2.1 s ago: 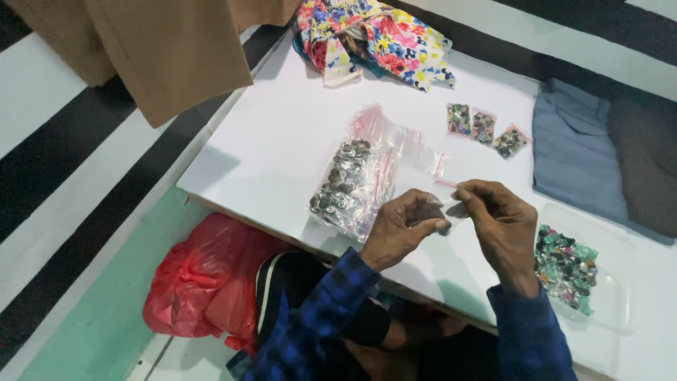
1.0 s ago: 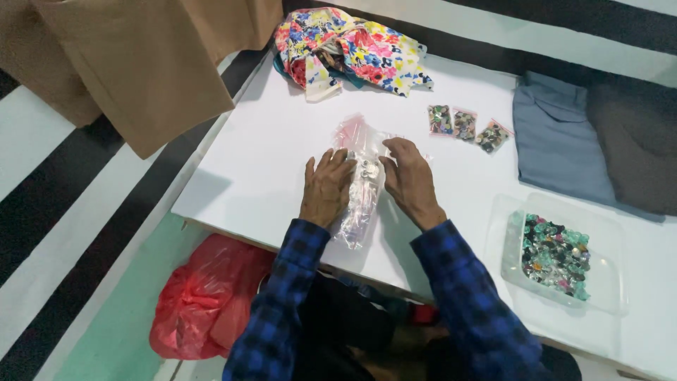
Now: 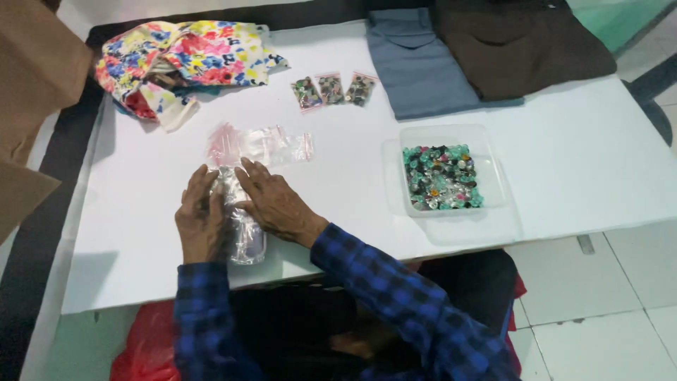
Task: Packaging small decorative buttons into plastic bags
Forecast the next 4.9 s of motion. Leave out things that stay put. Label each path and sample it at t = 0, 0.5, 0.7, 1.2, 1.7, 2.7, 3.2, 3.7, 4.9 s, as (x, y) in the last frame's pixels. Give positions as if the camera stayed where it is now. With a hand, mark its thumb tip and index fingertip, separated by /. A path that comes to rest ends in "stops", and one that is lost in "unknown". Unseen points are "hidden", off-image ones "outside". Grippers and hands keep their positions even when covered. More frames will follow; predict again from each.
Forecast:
left hand: (222, 190)/(218, 173) (240, 186)/(232, 179) (389, 191)/(392, 185) (417, 179)/(427, 173) (424, 178)/(437, 167) (430, 171)/(445, 140) (429, 161)/(446, 144) (429, 166)/(438, 147) (449, 173)/(445, 169)
right hand: (234, 204)/(233, 168) (372, 185)/(370, 173) (458, 166)/(450, 159) (462, 174)/(455, 166) (456, 169)/(462, 175) (464, 156)/(453, 151) (460, 174)/(446, 168) (450, 190)/(441, 190) (458, 171)/(454, 161)

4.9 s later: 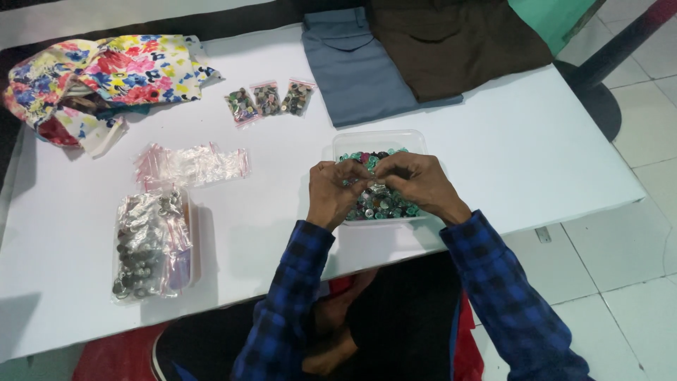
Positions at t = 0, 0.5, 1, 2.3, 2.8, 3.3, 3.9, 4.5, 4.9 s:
left hand: (374, 182)/(369, 178) (363, 177)/(368, 173) (359, 178)/(364, 173) (349, 187)/(355, 169) (352, 194)/(354, 171) (349, 186)/(354, 174) (354, 173)/(359, 167) (349, 176)/(359, 169) (350, 178)/(359, 170)
right hand: (381, 180)/(374, 170) (392, 195)/(387, 191) (391, 182)/(383, 175) (392, 179)/(389, 176) (378, 166)/(372, 162) (385, 168)/(376, 162) (389, 176)/(386, 165) (401, 183)/(398, 180) (385, 166)/(375, 164)

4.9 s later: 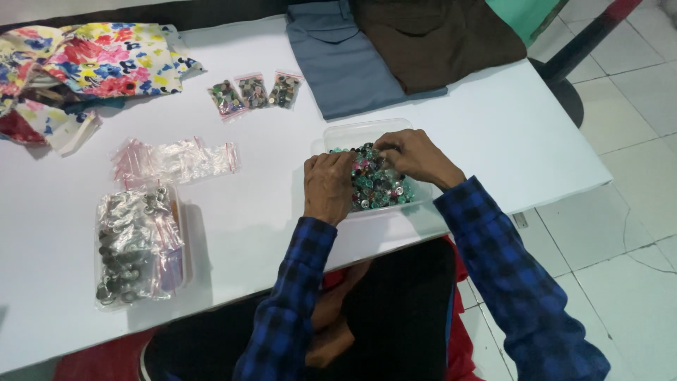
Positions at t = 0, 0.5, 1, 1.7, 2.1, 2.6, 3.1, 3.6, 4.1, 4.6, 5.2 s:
left hand: (347, 169)/(355, 160) (348, 168)/(354, 164) (347, 168)/(354, 163) (351, 164)/(355, 161) (350, 165)/(354, 161) (349, 167)/(352, 162) (348, 167)/(352, 161) (352, 165)/(354, 161) (353, 166)/(354, 160) (338, 158)/(337, 155) (262, 203)/(262, 199)
right hand: (383, 155)/(373, 153) (376, 176)/(374, 162) (396, 154)/(387, 144) (393, 185)/(388, 173) (377, 171)/(371, 164) (368, 172)/(362, 163) (392, 162)/(380, 163) (387, 177)/(379, 165) (375, 167)/(366, 140) (347, 160)/(341, 149) (270, 202)/(266, 198)

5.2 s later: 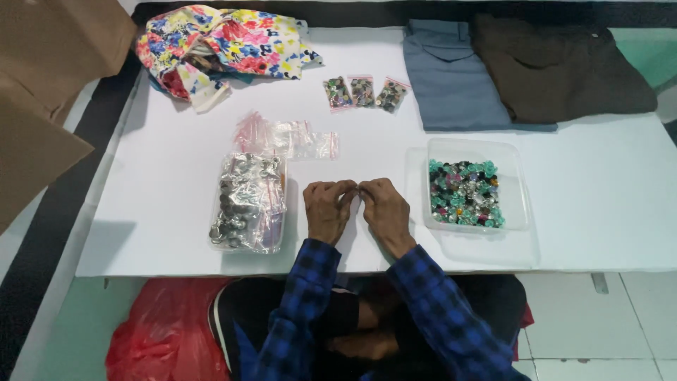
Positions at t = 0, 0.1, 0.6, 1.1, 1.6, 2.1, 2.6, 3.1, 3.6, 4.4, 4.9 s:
left hand: (354, 191)/(355, 188) (353, 190)/(354, 188) (352, 190)/(351, 186) (353, 191)/(352, 187) (354, 192)/(353, 188) (359, 197)/(343, 175) (447, 194)/(455, 185) (443, 191)/(459, 186) (441, 185)/(455, 178) (455, 183)/(465, 175) (463, 183)/(467, 174)
right hand: (364, 192)/(361, 188) (363, 189)/(360, 186) (363, 191)/(363, 183) (364, 190)/(362, 182) (363, 191)/(364, 182) (368, 197)/(373, 177) (487, 183)/(478, 173) (490, 183)/(480, 184) (479, 179)/(474, 181) (485, 179)/(477, 173) (481, 180)/(478, 174)

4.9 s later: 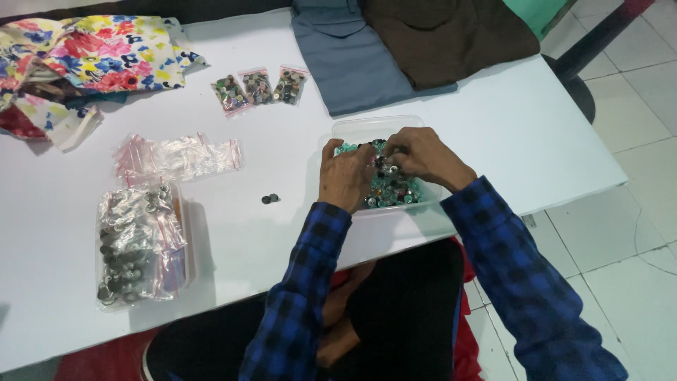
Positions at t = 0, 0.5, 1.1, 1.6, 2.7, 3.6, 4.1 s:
left hand: (373, 167)/(374, 157) (380, 161)/(380, 150) (371, 161)/(381, 154) (324, 189)/(321, 183) (264, 214)/(258, 206) (267, 216)/(263, 206) (267, 215)/(264, 210)
right hand: (390, 159)/(386, 154) (385, 166)/(377, 154) (388, 160)/(379, 144) (327, 187)/(317, 179) (279, 213)/(281, 196) stops

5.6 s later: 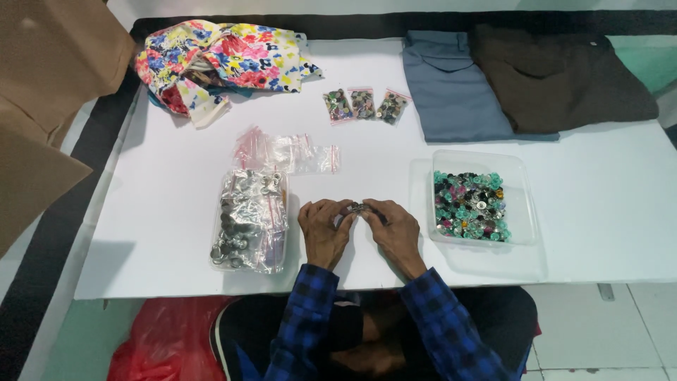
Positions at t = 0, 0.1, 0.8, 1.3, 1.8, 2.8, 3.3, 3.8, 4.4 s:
left hand: (355, 214)/(352, 204) (357, 212)/(353, 207) (359, 221)/(347, 203) (455, 217)/(462, 209) (444, 202)/(467, 176) (465, 190)/(472, 187) (461, 198)/(470, 191) (469, 198)/(474, 179) (474, 194)/(476, 188)
right hand: (364, 213)/(366, 202) (365, 212)/(367, 200) (374, 209)/(377, 195) (487, 201)/(482, 195) (474, 205)/(465, 179) (491, 184)/(480, 193) (484, 200)/(484, 197) (491, 194)/(481, 187) (494, 203)/(481, 200)

